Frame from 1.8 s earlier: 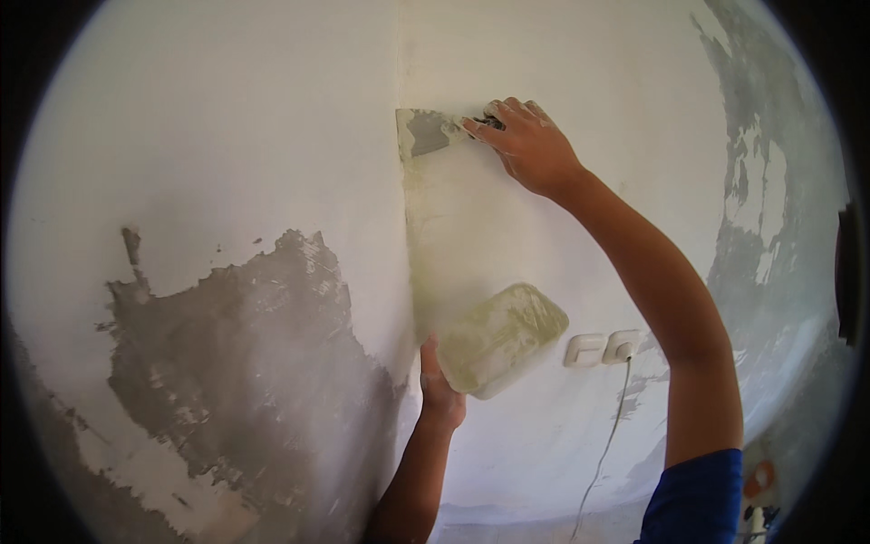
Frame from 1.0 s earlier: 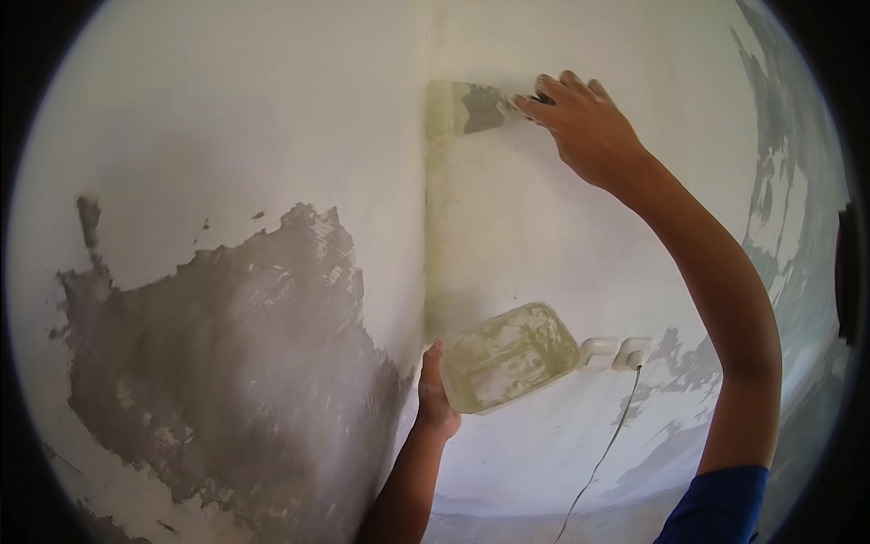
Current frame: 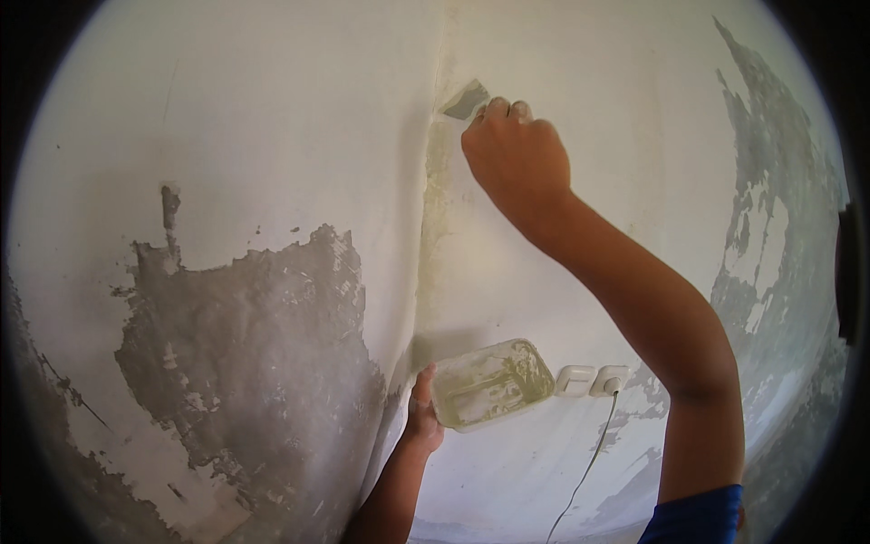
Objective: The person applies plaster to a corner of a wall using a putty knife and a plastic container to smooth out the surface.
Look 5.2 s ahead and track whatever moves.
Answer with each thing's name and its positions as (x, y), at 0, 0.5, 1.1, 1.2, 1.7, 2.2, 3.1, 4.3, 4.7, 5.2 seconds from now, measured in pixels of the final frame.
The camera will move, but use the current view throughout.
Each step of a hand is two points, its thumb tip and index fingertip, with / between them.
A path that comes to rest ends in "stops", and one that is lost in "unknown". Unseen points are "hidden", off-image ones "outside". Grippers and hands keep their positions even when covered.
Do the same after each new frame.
metal putty knife: (472, 103) (465, 183) (460, 182) (462, 183) (474, 183) (471, 185) (462, 218) (496, 60) (474, 88) (532, 292)
right hand: (507, 143)/(506, 149) (495, 231)/(496, 228) (504, 208)/(493, 190) (508, 209)/(491, 189) (526, 198)/(507, 184) (519, 205)/(506, 189) (509, 240)/(491, 223) (524, 107)/(523, 95) (495, 147)/(494, 132) (581, 333)/(568, 298)

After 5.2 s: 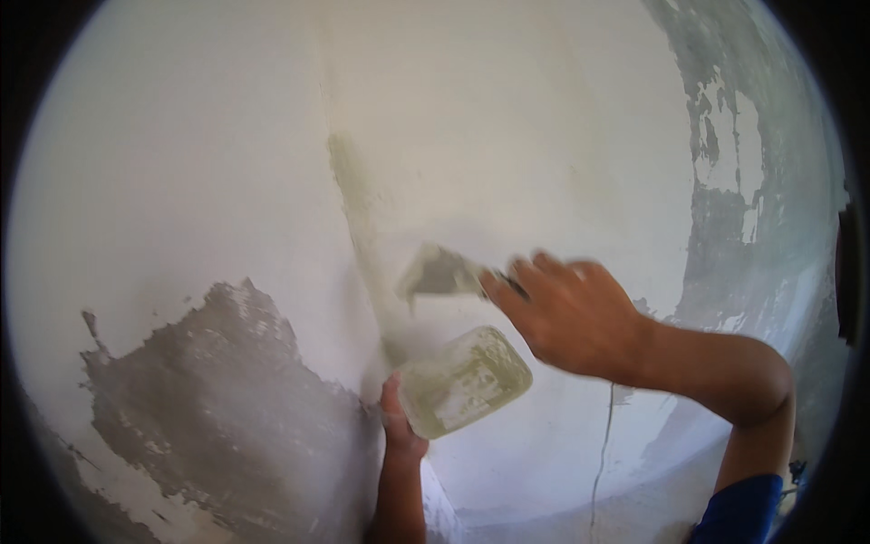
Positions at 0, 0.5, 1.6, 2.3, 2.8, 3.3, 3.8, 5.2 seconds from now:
metal putty knife: (458, 276) (552, 416) (520, 470) (561, 458) (544, 496) (543, 501) (515, 511) (551, 451)
plastic plaster container: (462, 382) (498, 395) (484, 420) (473, 442) (481, 465) (495, 468) (497, 470) (474, 460)
left hand: (394, 374)/(420, 361) (427, 384)/(441, 375) (421, 422)/(438, 411) (429, 434)/(429, 423) (457, 464)/(454, 444) (464, 456)/(468, 443) (472, 446)/(473, 443) (430, 454)/(434, 457)
right hand: (527, 304)/(500, 271) (593, 443)/(581, 423) (540, 487)/(530, 489) (580, 477)/(575, 463) (574, 491)/(561, 488) (570, 491)/(558, 495) (543, 504)/(530, 509) (562, 485)/(559, 464)

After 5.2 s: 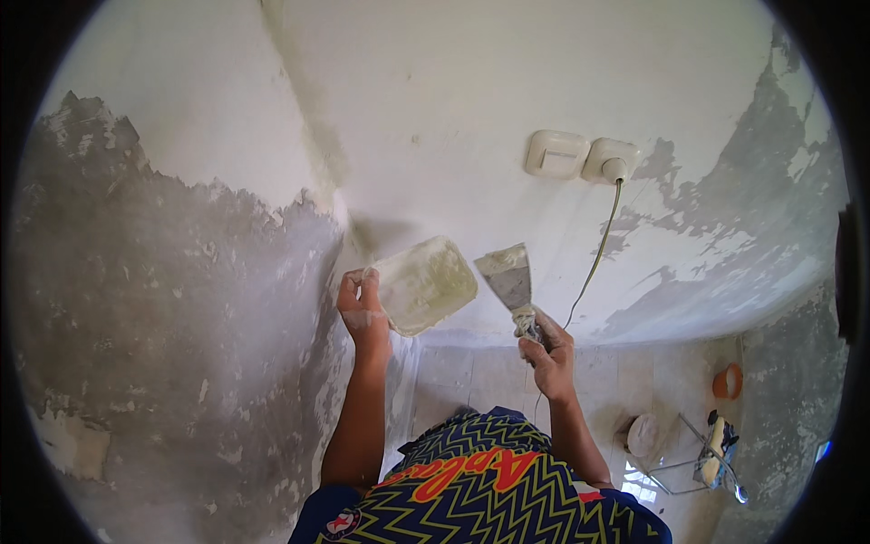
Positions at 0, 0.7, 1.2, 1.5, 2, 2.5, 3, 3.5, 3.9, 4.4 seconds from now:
metal putty knife: (515, 294) (486, 318) (492, 338) (518, 319) (454, 306) (462, 311) (500, 311) (487, 312) (483, 314) (459, 300)
plastic plaster container: (423, 286) (424, 292) (407, 267) (414, 283) (429, 314) (426, 308) (460, 314) (455, 317) (438, 317) (431, 307)
left hand: (370, 274)/(376, 277) (373, 279)/(375, 280) (353, 270)/(361, 270) (387, 271)/(379, 262) (422, 285)/(411, 281) (397, 281)/(389, 280) (416, 294)/(428, 299) (428, 298)/(432, 290) (417, 301)/(417, 288) (407, 293)/(403, 280)
right hand: (521, 342)/(522, 312) (499, 347)/(499, 316) (516, 375)/(512, 348) (545, 356)/(542, 328) (496, 333)/(480, 318) (503, 337)/(485, 324) (541, 336)/(525, 324) (530, 330)/(511, 319) (520, 335)/(508, 322) (498, 329)/(484, 313)

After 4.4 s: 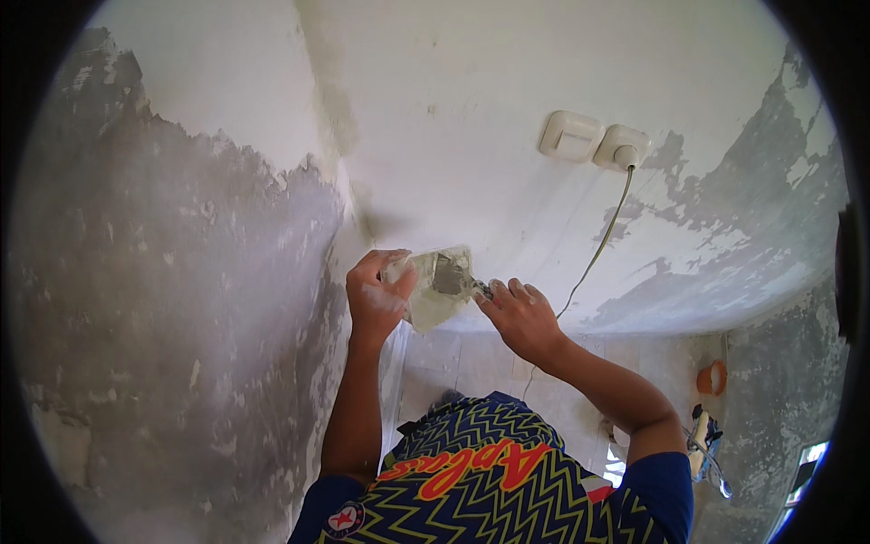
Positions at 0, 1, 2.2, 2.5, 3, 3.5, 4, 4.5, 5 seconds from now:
metal putty knife: (461, 279) (476, 282) (476, 305) (457, 331) (482, 328) (504, 278) (471, 243) (521, 305) (523, 300)
plastic plaster container: (432, 286) (439, 286) (418, 273) (416, 286) (411, 290) (424, 249) (418, 219) (485, 215) (489, 232)
left hand: (408, 270)/(404, 257) (421, 269)/(414, 255) (400, 265)/(394, 250) (400, 265)/(388, 255) (377, 268)/(373, 269) (372, 236)/(370, 228) (395, 222)/(384, 201) (458, 213)/(450, 190) (448, 216)/(442, 200)
right hand: (500, 310)/(487, 294) (513, 310)/(501, 295) (505, 332)/(499, 309) (495, 355)/(485, 334) (521, 357)/(497, 344) (530, 321)/(524, 291) (506, 287)/(501, 261) (550, 334)/(545, 307) (562, 321)/(534, 323)

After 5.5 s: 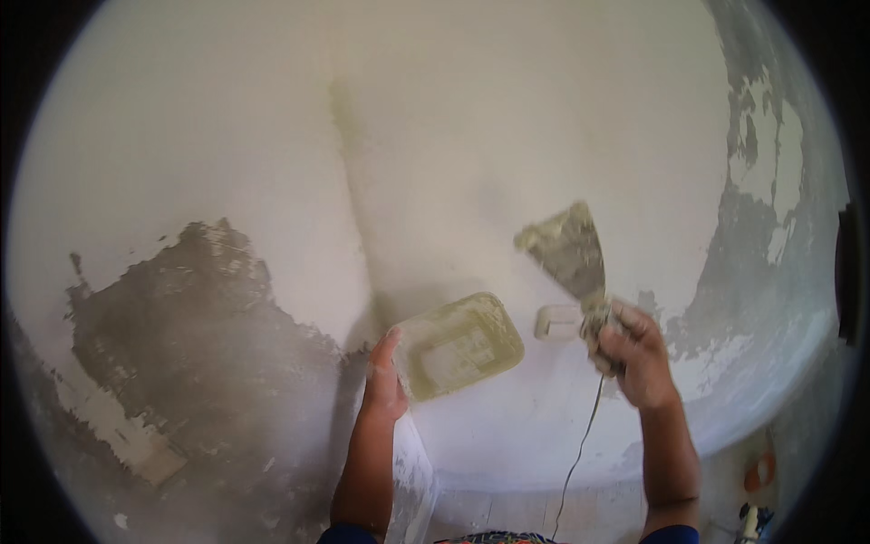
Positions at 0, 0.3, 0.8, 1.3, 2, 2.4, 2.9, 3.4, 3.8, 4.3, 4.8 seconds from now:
metal putty knife: (582, 275) (473, 119) (387, 42) (379, 40) (375, 32) (377, 36) (374, 29) (373, 38) (387, 40) (421, 24) (375, 58)
plastic plaster container: (457, 347) (436, 318) (446, 315) (445, 326) (439, 319) (453, 324) (451, 325) (454, 325) (455, 322) (438, 322) (423, 334)
left hand: (396, 332)/(414, 326) (372, 313)/(405, 306) (382, 314)/(413, 304) (370, 326)/(403, 313) (368, 321)/(402, 306) (380, 323)/(413, 309) (383, 323)/(412, 309) (385, 324)/(413, 310) (388, 321)/(415, 310) (367, 323)/(393, 311) (344, 334)/(367, 318)
right hand: (602, 327)/(586, 310) (531, 159)/(519, 122) (460, 47)/(415, 34) (445, 40)/(405, 25) (437, 26)/(405, 17) (428, 29)/(396, 17) (422, 16)/(401, 12) (430, 34)/(401, 23) (442, 36)/(410, 28) (495, 21)/(457, 7) (435, 56)/(400, 47)

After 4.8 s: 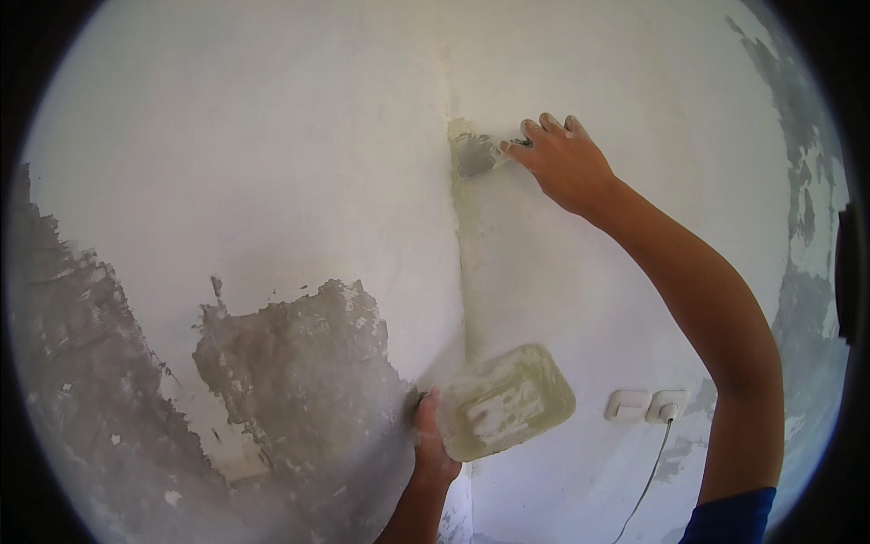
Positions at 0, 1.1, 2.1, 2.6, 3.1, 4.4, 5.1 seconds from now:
metal putty knife: (489, 152) (485, 187) (521, 262) (537, 366) (571, 441) (573, 442) (545, 417)
plastic plaster container: (504, 403) (496, 410) (511, 414) (502, 423) (526, 410) (504, 405) (505, 405)
left hand: (434, 392)/(456, 382) (422, 398)/(447, 388) (438, 400)/(454, 393) (432, 410)/(446, 402) (467, 414)/(478, 405) (449, 417)/(464, 406) (449, 407)/(466, 396)
right hand: (540, 156)/(511, 144) (531, 197)/(509, 183) (547, 264)/(540, 281) (574, 382)/(556, 353) (606, 475)/(581, 454) (586, 470)/(586, 445) (565, 431)/(543, 444)

